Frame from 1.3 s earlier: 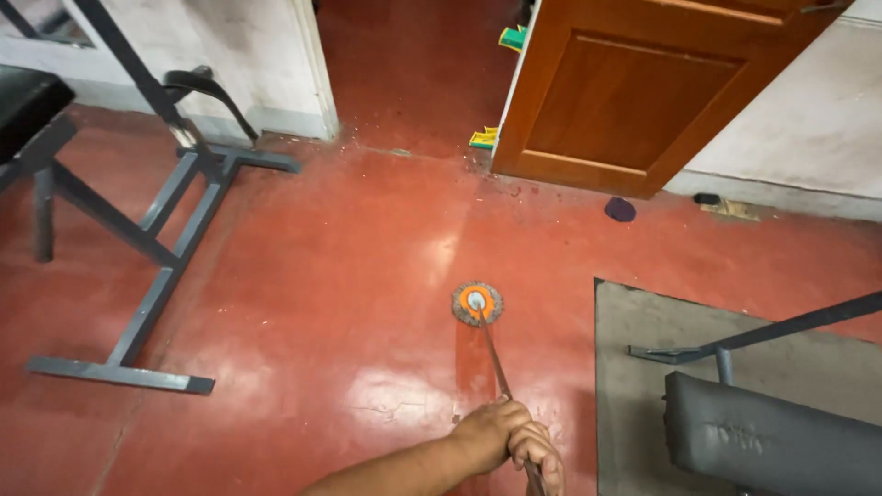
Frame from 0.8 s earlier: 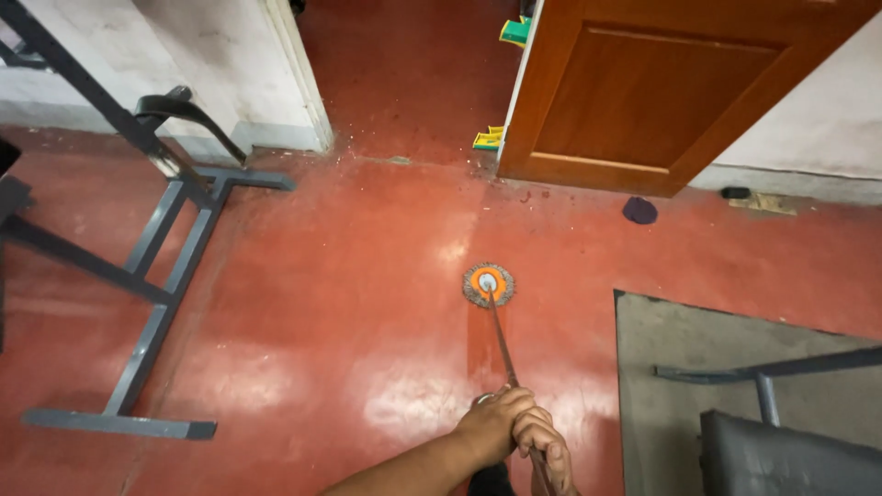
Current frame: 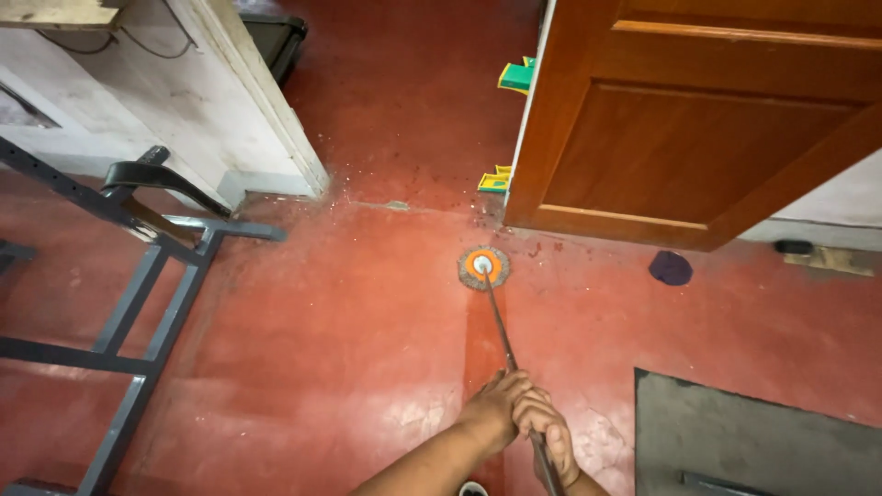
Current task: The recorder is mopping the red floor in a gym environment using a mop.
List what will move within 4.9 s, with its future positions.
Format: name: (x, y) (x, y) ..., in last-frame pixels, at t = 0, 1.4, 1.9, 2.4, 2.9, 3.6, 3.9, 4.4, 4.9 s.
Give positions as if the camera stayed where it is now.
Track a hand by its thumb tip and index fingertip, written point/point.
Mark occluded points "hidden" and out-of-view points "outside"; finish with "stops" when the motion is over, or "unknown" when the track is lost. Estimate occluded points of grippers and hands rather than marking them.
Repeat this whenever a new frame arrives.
spin mop with round orange head and metal handle: (484, 267) (444, 341) (410, 442) (418, 394) (431, 283) (433, 251) (410, 286) (328, 401) (279, 453)
left hand: (524, 424)/(532, 384) outside/(510, 490) outside outside (504, 448)/(496, 446) (495, 403)/(502, 389) (478, 451)/(480, 433) outside outside
right hand: (555, 427)/(528, 435) outside outside outside (511, 487)/outside (495, 400)/(492, 434) (462, 453)/(459, 487) outside outside

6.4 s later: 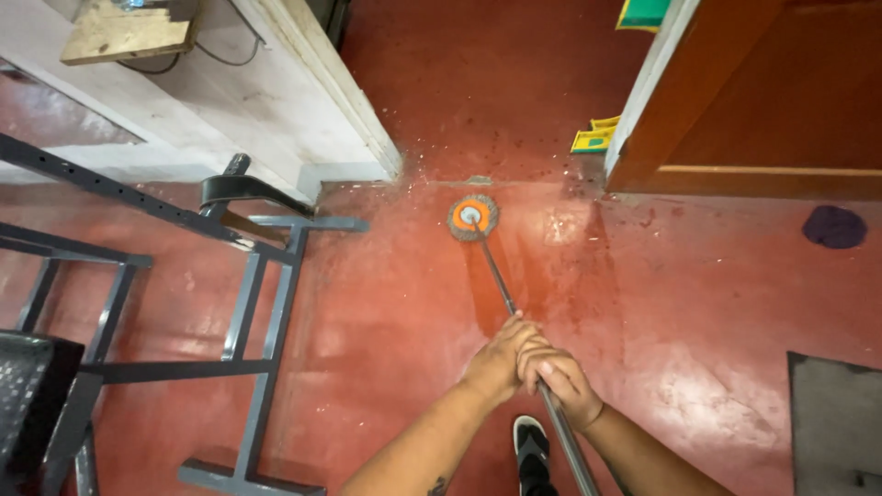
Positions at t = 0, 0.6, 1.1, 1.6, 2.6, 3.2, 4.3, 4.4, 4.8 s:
spin mop with round orange head and metal handle: (473, 218) (451, 260) (411, 413) (387, 473) (394, 274) (385, 241) (280, 463) (280, 462) (269, 427)
left hand: (537, 367)/(545, 343) (530, 407)/(535, 392) outside outside (528, 397)/(526, 396) (491, 357)/(492, 350) outside outside outside
right hand: (542, 365)/(537, 389) (519, 418)/(522, 447) outside outside (555, 431)/(549, 471) (492, 370)/(488, 405) outside outside outside

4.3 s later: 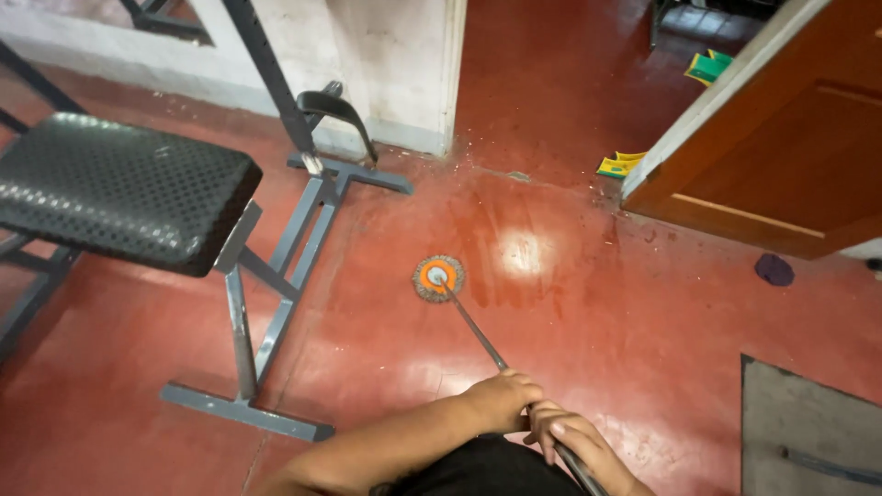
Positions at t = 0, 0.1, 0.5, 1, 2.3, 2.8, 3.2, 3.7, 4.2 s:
spin mop with round orange head and metal handle: (438, 278) (438, 278) (431, 251) (433, 189) (379, 161) (341, 196) (313, 199) (300, 242) (302, 274)
left hand: (531, 428)/(535, 408) (533, 421)/(536, 409) (532, 377)/(535, 370) (532, 292)/(533, 291) (466, 264)/(464, 254) (438, 287)/(437, 283) (410, 301)/(412, 297) (401, 338)/(404, 332) (425, 376)/(422, 369)
right hand: (555, 422)/(551, 457) (544, 411)/(545, 450) (558, 357)/(550, 400) (560, 265)/(550, 307) (474, 229)/(475, 262) (445, 265)/(447, 305) (409, 264)/(410, 311) (394, 319)/(402, 358) (425, 349)/(409, 407)

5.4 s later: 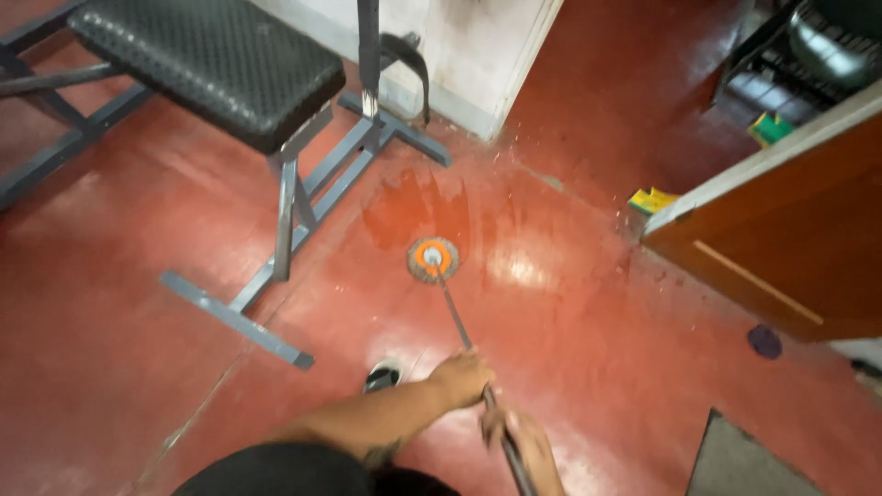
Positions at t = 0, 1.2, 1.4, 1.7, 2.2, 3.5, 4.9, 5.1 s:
spin mop with round orange head and metal handle: (433, 259) (399, 409) (397, 378) (405, 378) (412, 333) (408, 256) (326, 293) (309, 299)
left hand: (491, 395)/(485, 387) outside outside outside (476, 484)/(476, 476) (450, 394)/(453, 389) (373, 411)/(373, 409) (364, 432)/(367, 429)
right hand: (519, 417)/(497, 449) outside outside outside outside (473, 395)/(447, 432) (370, 430)/(353, 466) (352, 453)/(332, 488)

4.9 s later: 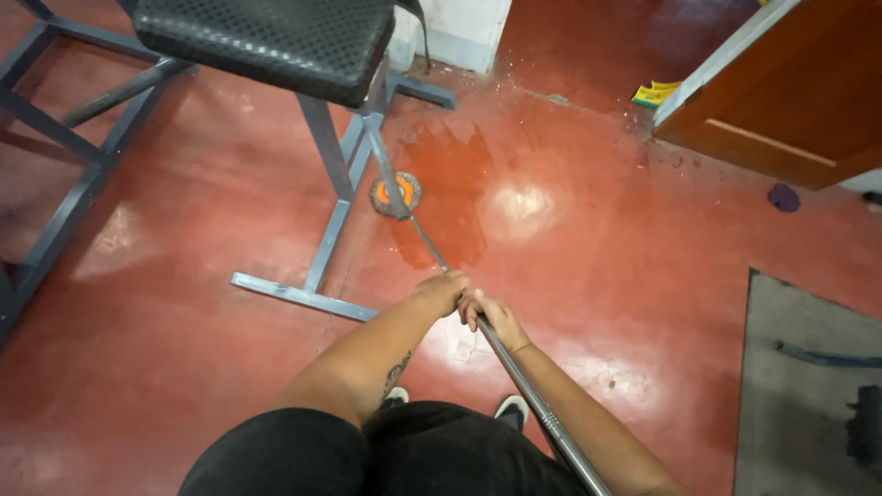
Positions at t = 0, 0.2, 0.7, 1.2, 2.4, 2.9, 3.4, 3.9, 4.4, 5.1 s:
spin mop with round orange head and metal handle: (395, 194) (381, 204) (375, 237) (349, 243) (333, 310) (356, 364) (380, 380) (393, 364) (424, 391) (448, 413)
left hand: (465, 295)/(463, 296) (462, 316)/(464, 313) (455, 357)/(461, 353) (435, 369)/(436, 359) (429, 412)/(423, 409) (466, 478)/(455, 472) (489, 485)/(479, 485) (477, 453)/(480, 441) outside outside
right hand: (482, 291)/(475, 327) (474, 313)/(465, 347) (479, 355)/(470, 401) (469, 371)/(428, 412) (440, 456)/outside outside outside outside outside outside

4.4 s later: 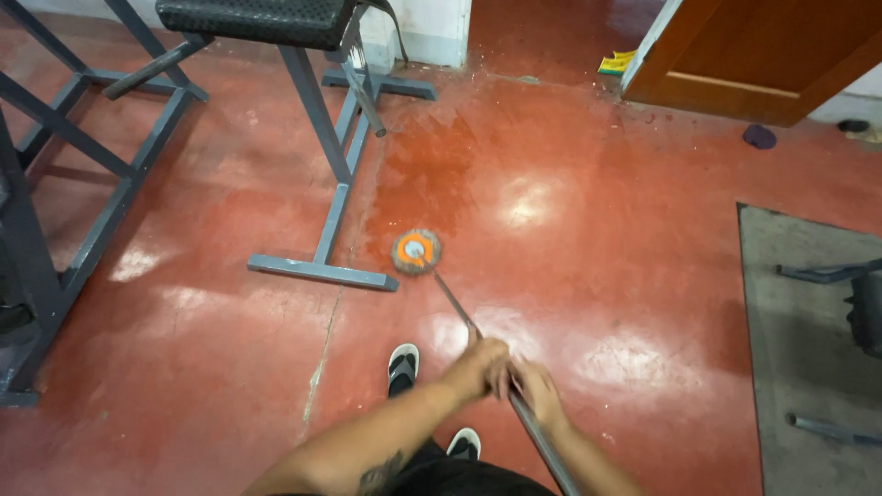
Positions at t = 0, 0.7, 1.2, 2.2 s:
spin mop with round orange head and metal handle: (415, 251) (436, 261) (434, 238) (463, 237)
left hand: (506, 351)/(508, 364) (521, 398)/(513, 394) (521, 366)/(516, 362) (568, 401)/(573, 391)
right hand: (520, 355)/(504, 394) (534, 395)/(520, 433) (531, 366)/(526, 351) (606, 402)/(590, 395)

